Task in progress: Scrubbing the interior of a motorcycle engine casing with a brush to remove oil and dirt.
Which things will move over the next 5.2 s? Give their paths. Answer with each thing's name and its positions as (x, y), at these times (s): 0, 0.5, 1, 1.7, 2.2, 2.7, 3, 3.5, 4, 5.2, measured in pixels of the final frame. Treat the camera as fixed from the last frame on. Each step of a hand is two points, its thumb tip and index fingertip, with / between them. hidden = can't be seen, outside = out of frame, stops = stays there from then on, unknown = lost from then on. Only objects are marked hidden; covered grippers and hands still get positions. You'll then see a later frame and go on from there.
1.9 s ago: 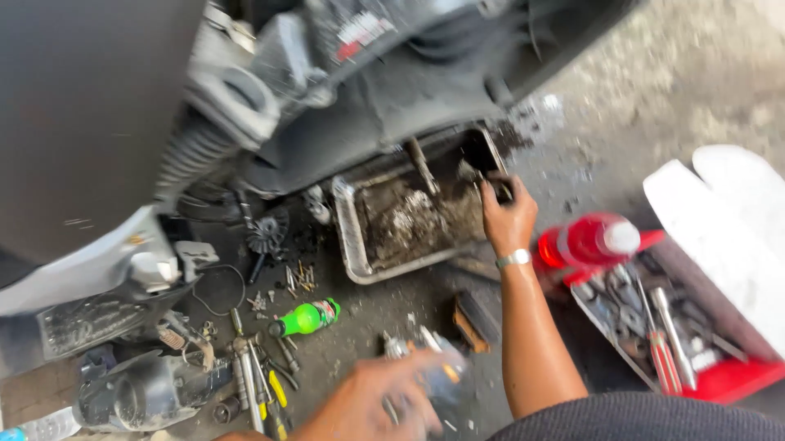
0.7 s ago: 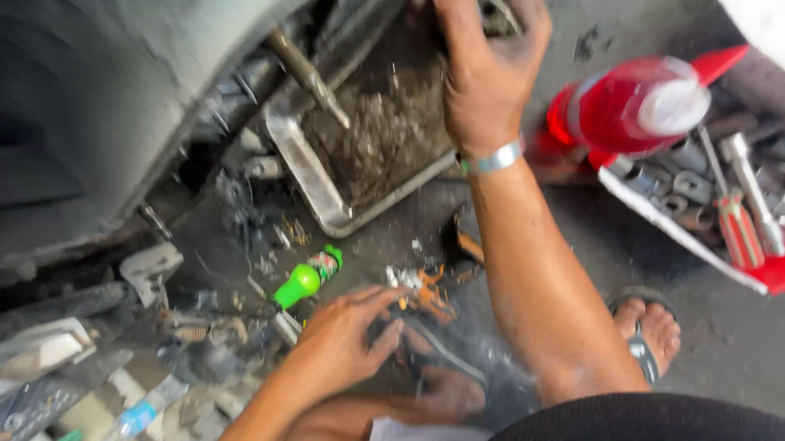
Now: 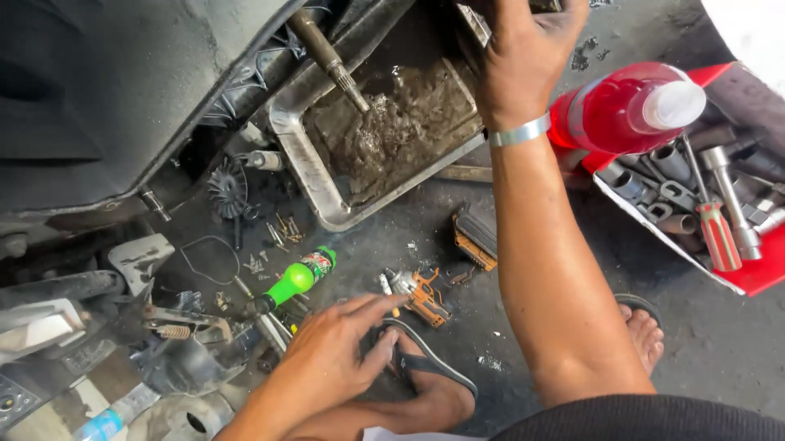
paintbrush with yellow and grey handle: (525, 5) (529, 4) (441, 47) (529, 9) (450, 1) (489, 14) (509, 20) (428, 55) hidden hidden
cigarette: (388, 292) (392, 300) (394, 297) (389, 308) (391, 310) (393, 312) (401, 310) (394, 307) (399, 311) (402, 303)
left hand: (395, 337)/(407, 299) (399, 337)/(414, 300) (396, 337)/(414, 300) (393, 355)/(409, 309) (394, 359)/(409, 313) (395, 364)/(414, 316) (402, 358)/(422, 316) (397, 359)/(412, 315) (398, 363)/(418, 319) (401, 359)/(420, 312)
right hand: outside outside (444, 45)/(446, 35) outside outside/(473, 10) unknown

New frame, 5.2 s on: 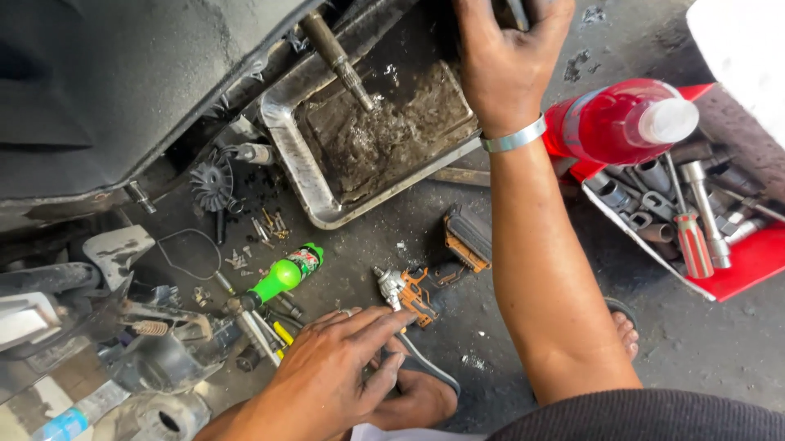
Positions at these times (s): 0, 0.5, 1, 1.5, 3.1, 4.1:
paintbrush with yellow and grey handle: hidden (432, 60) (456, 120) outside (147, 116) (115, 162)
cigarette: (397, 306) (391, 323) (388, 335) (373, 349) (387, 339) (380, 339)
left hand: (395, 362)/(415, 315) (393, 379)/(407, 342) (388, 395)/(408, 348) (371, 410)/(379, 384) (387, 396)/(393, 364) (381, 396)/(392, 355)

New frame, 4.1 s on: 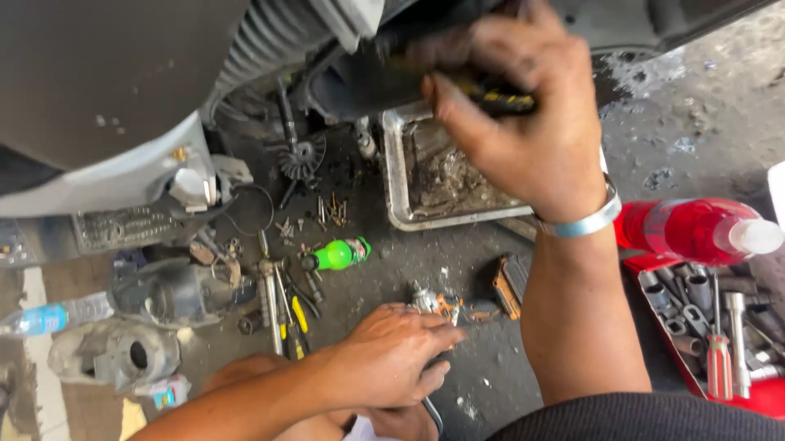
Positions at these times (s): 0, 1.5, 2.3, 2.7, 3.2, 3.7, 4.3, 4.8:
paintbrush with yellow and grey handle: (460, 83) (596, 165) (601, 162) (557, 107) (582, 179) (424, 107) (418, 114) (413, 119)
cigarette: (455, 317) (453, 315) (458, 314) (462, 317) (456, 325) (446, 324) (451, 326) (446, 332)
left hand: (445, 364)/(458, 335) (445, 357)/(466, 332) (451, 362)/(466, 333) (454, 363)/(467, 334) (447, 376)/(463, 344) (438, 372)/(445, 345) (440, 376)/(450, 349) (441, 378)/(452, 350)
right hand: (412, 72)/(401, 63) (591, 180)/(579, 153) (654, 164)/(647, 174) (555, 109)/(559, 105) (598, 184)/(584, 170) (444, 103)/(434, 100) (421, 125)/(412, 117) (413, 120)/(404, 119)

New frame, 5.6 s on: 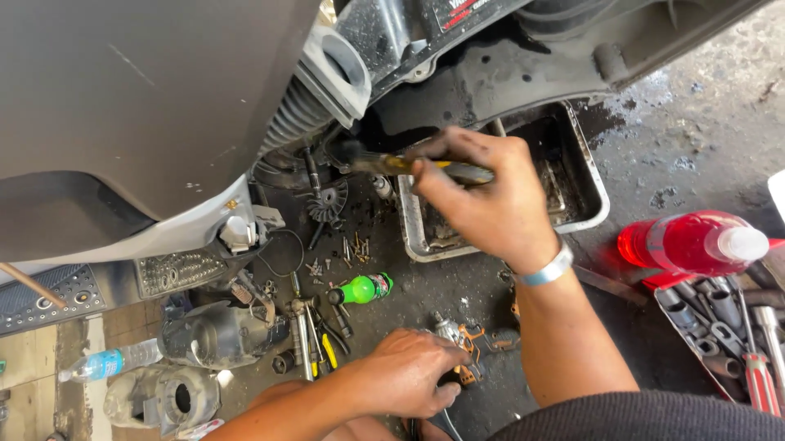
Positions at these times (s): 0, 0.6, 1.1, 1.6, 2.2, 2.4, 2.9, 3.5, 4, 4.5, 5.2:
paintbrush with yellow and grey handle: (411, 167) (401, 178) (405, 208) (446, 207) (460, 195) (443, 198) (509, 187) (636, 198) (551, 149) (510, 215) (434, 188)
cigarette: (456, 341) (451, 343) (448, 345) hidden hidden hidden (447, 352) (462, 345) (432, 344) hidden hidden
left hand: (455, 391)/(463, 367) (447, 394)/(457, 371) (447, 396)/(448, 376) (435, 399)/(436, 380) (437, 402)/(435, 384) (440, 405)/(439, 387) (443, 404)/(435, 388) (454, 390)/(465, 369) (435, 394)/(451, 362) (406, 404)/(403, 393) (412, 397)/(411, 381)
right hand: (417, 162)/(419, 173) (406, 184)/(402, 185) (412, 218)/(408, 213) (442, 229)/(434, 219) (455, 221)/(445, 209) (457, 221)/(456, 214) (511, 207)/(504, 193) (649, 201)/(646, 193) (540, 155)/(542, 147) (520, 232)/(531, 213) (435, 214)/(444, 201)

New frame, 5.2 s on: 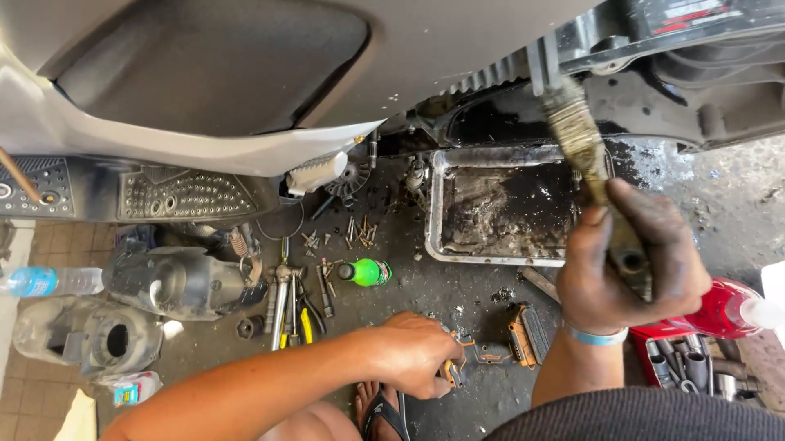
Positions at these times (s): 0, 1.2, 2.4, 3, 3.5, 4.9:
paintbrush with yellow and grey handle: (597, 184) (510, 183) (500, 199) (490, 190) (513, 186) (565, 197)
left hand: (439, 389)/(434, 373) (441, 396)/(449, 380) (437, 403)/(444, 383) (440, 405)/(445, 385) (447, 400)/(462, 376) unknown
right hand: (591, 210)/(601, 199) (541, 205)/(550, 194) (500, 214)/(499, 208) (507, 210)/(497, 205) (517, 207)/(510, 197) (557, 206)/(567, 201)

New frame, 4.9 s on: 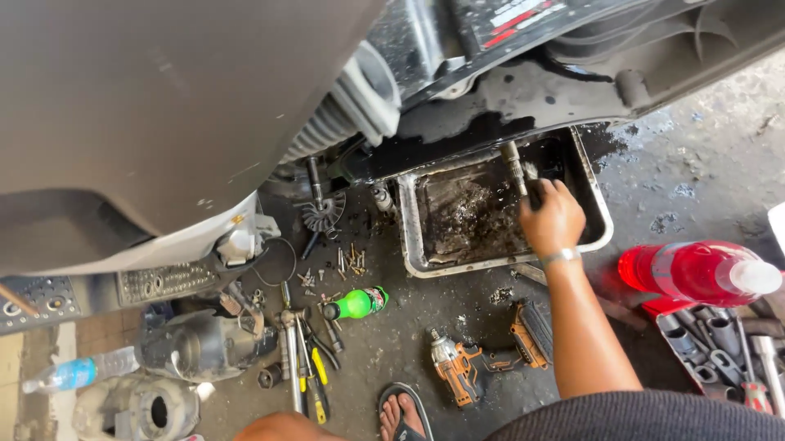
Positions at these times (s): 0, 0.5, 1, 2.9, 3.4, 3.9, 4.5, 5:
paintbrush with yellow and grey handle: (532, 186) (525, 251) (449, 175) (543, 214) (547, 180) (589, 233) (496, 160) (488, 157)
right hand: (526, 198)/(535, 190) (525, 269)/(517, 256) (443, 179)/(466, 191) (543, 217)/(543, 209) (539, 187)/(550, 184) (596, 235)/(589, 221) (518, 167)/(487, 151) (505, 165)/(475, 143)

